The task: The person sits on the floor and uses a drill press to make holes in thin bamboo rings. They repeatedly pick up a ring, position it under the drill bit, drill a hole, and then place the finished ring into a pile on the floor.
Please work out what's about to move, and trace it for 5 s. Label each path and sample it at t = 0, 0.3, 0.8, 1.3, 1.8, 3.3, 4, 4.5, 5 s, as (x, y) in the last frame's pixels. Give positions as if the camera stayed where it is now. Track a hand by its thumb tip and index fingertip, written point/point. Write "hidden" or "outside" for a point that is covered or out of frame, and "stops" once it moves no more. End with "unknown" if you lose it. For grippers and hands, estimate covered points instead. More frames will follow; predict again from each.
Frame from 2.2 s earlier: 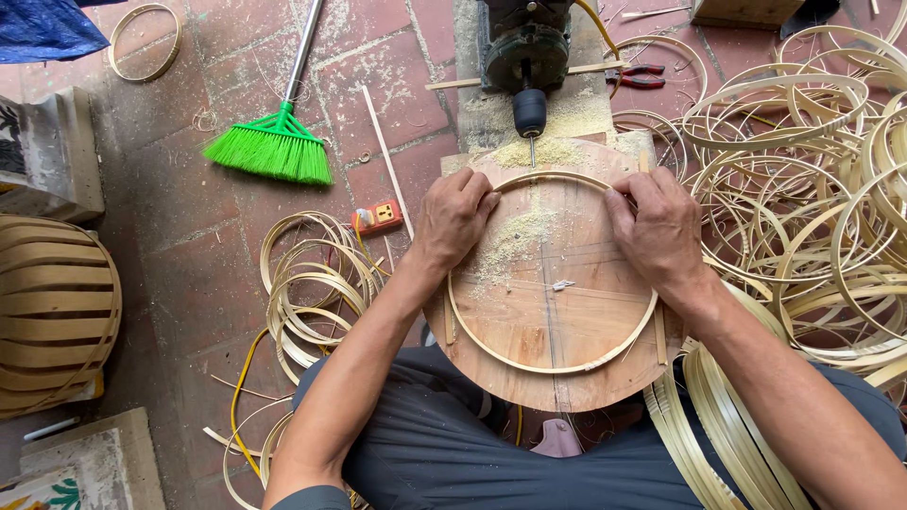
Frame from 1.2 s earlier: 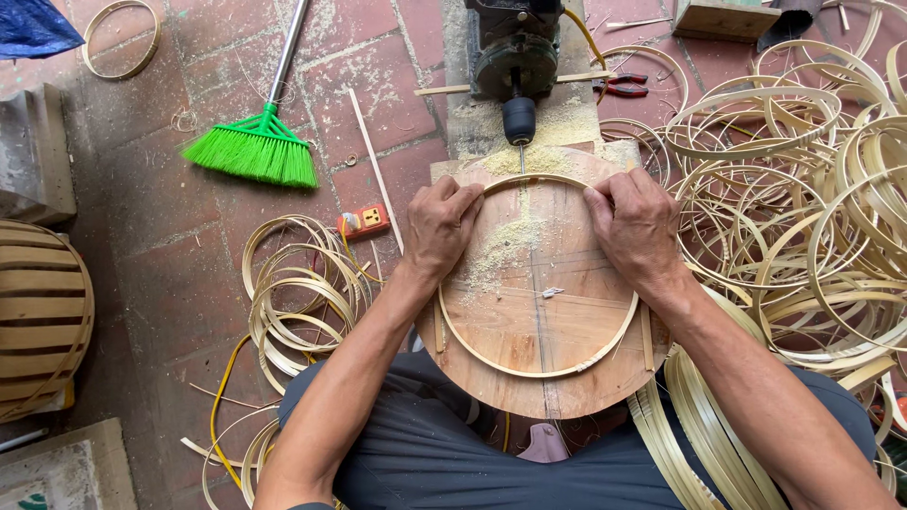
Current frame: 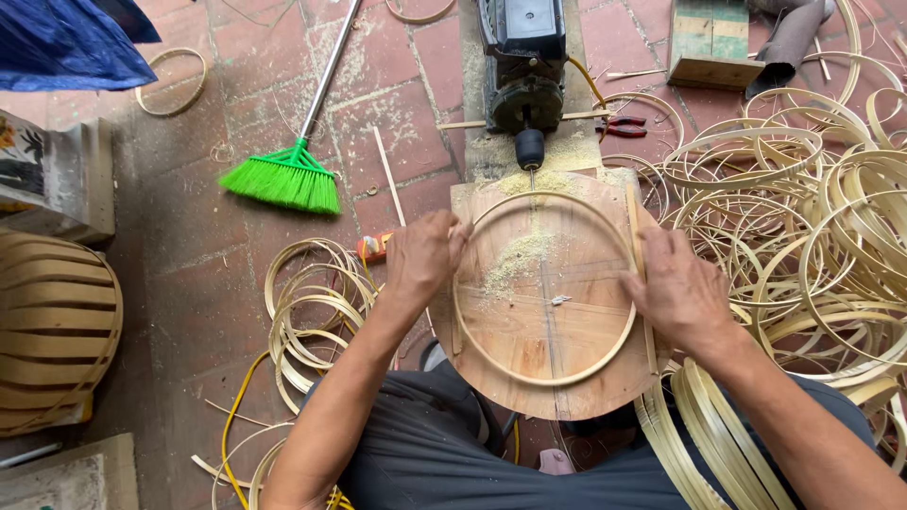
thin bamboo ring: hidden hidden hidden hidden hidden hidden (637, 330) (550, 300) (545, 297)
left hand: (468, 230)/(451, 231) (510, 223)/(493, 212) (503, 218)/(487, 221) (502, 216)/(486, 217) (501, 214)/(485, 217) (755, 493)/(773, 488) (479, 224)/(493, 205) (502, 222)/(497, 212) (510, 220)/(496, 211)
right hand: (638, 278)/(643, 252) (625, 251)/(631, 246) (609, 227)/(608, 222) (604, 222)/(611, 226) (603, 223)/(610, 228) outside (715, 264)/(721, 239) (588, 221)/(598, 223) (581, 217)/(593, 223)

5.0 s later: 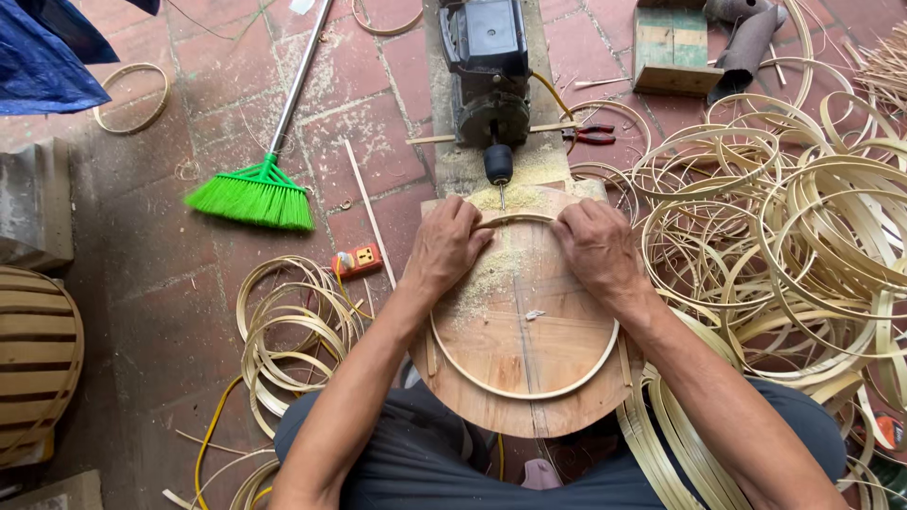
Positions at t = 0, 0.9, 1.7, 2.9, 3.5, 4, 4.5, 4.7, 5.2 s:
left hand: (486, 231)/(471, 223) (488, 217)/(470, 217) (484, 230)/(471, 233) (475, 225)/(462, 228) (471, 223)/(458, 224) (469, 221)/(457, 226) (468, 222)/(456, 227) (462, 234)/(451, 239) (474, 222)/(463, 225)
right hand: (555, 224)/(567, 230) (548, 220)/(561, 222) (576, 246)/(581, 230) (576, 234)/(578, 231) (570, 237)/(580, 241) (566, 235)/(575, 238) (566, 232)/(574, 240) (584, 261)/(594, 239) (583, 244)/(590, 220)

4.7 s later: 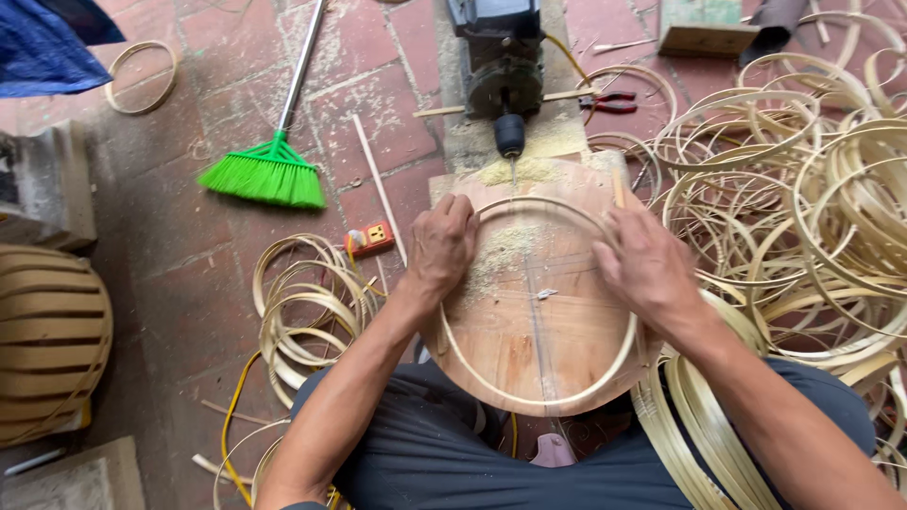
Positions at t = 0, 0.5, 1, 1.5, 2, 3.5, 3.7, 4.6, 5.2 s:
thin bamboo ring: (537, 300) (541, 275) (534, 279) (531, 281) (530, 283) (541, 319) (531, 312) (531, 278) (529, 278)
left hand: (474, 217)/(463, 223) (486, 204)/(475, 208) (485, 206)/(469, 210) (480, 210)/(465, 213) (479, 207)/(464, 212) (471, 239)/(452, 235) (496, 224)/(478, 217) (473, 205)/(460, 209) (472, 203)/(460, 209)
right hand: (601, 244)/(611, 220) (600, 225)/(608, 201) (590, 212)/(596, 211) (583, 215)/(593, 216) (580, 213)/(592, 220) (618, 264)/(625, 244) (557, 221)/(565, 197) (592, 217)/(604, 224) (589, 217)/(599, 224)

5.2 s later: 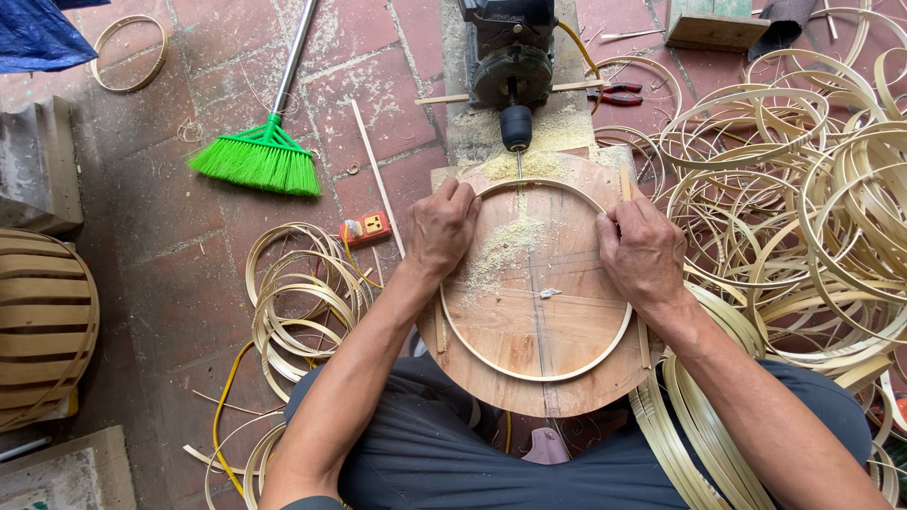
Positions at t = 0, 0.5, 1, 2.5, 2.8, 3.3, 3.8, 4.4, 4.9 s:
thin bamboo ring: (536, 279) (535, 278) (540, 347) hidden hidden hidden hidden hidden hidden
thin bamboo ring: hidden hidden hidden (614, 216) (559, 393) (517, 406) (499, 375) (529, 358) (542, 387)
left hand: (478, 196)/(465, 202) (475, 193)/(465, 199) (488, 241)/(472, 241) (518, 321)/(511, 282) (565, 359)/(592, 282) (485, 306)/(497, 282) (446, 279)/(458, 260) (442, 236)/(486, 251) (499, 277)/(495, 262)
right hand: (602, 216)/(613, 225) (602, 216)/(611, 225) (624, 266)/(631, 270) (687, 330)/(689, 284) (647, 326)/(630, 275) (585, 335)/(562, 288) (572, 324)/(550, 274) (588, 302)/(586, 240) (592, 299)/(610, 304)

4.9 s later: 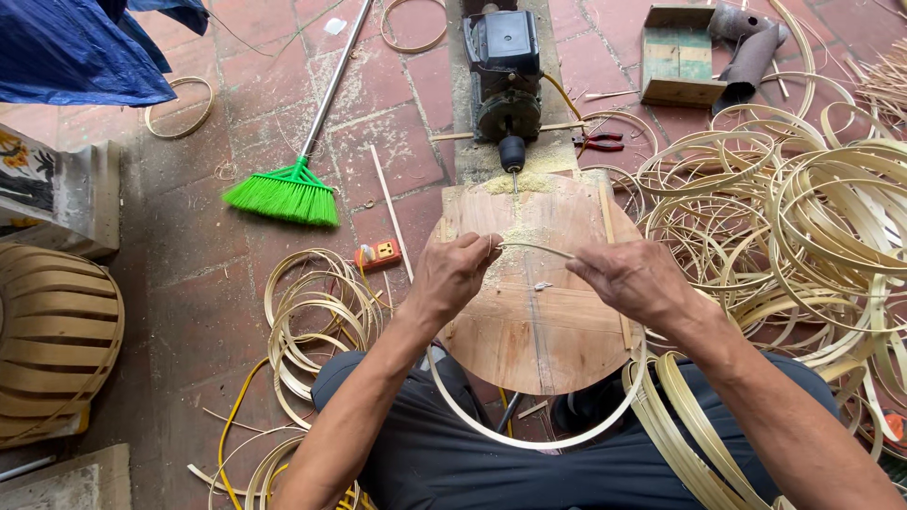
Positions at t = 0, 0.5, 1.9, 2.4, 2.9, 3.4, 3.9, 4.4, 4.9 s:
thin bamboo ring: (536, 344) (527, 302) (527, 274) (528, 296) (536, 291) (536, 285) (533, 283) stops
left hand: (498, 251)/(495, 240) (477, 241)/(481, 223) (494, 200)/(482, 201) (489, 219)/(479, 223) (486, 216)/(474, 221) (503, 210)/(483, 208) (495, 210)/(478, 211) stops
right hand: (574, 267)/(589, 274) (560, 223)/(572, 223) (552, 198)/(564, 203) (578, 240)/(591, 219) (578, 222)/(585, 208) (575, 216)/(583, 221) (582, 224)/(591, 226) (576, 220)/(590, 223) (572, 218)/(585, 220)

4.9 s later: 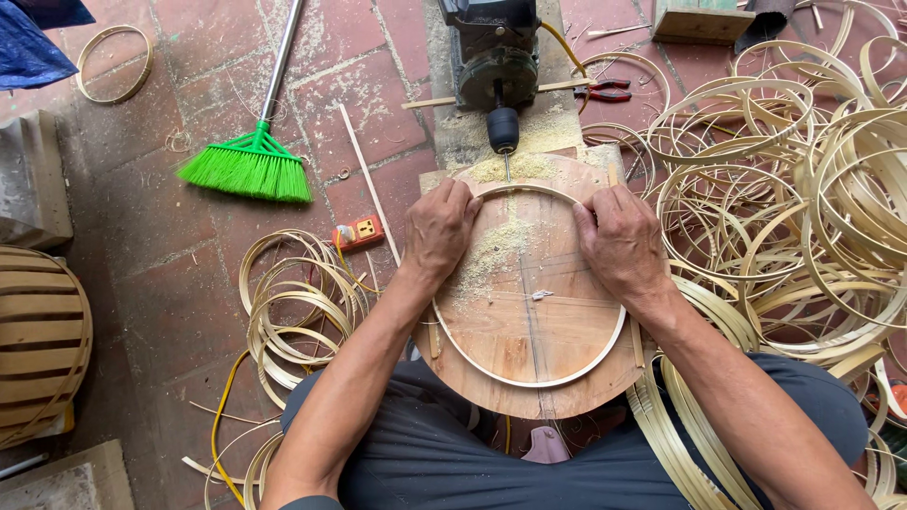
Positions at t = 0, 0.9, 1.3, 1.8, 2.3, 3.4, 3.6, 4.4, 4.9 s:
right hand: (575, 212)/(590, 215) (572, 206)/(587, 209) (573, 205)/(587, 209) (570, 205)/(583, 209) (566, 204)/(582, 212) (595, 220)/(600, 204) (593, 216)/(598, 200) (575, 205)/(586, 204) (574, 203)/(590, 206)

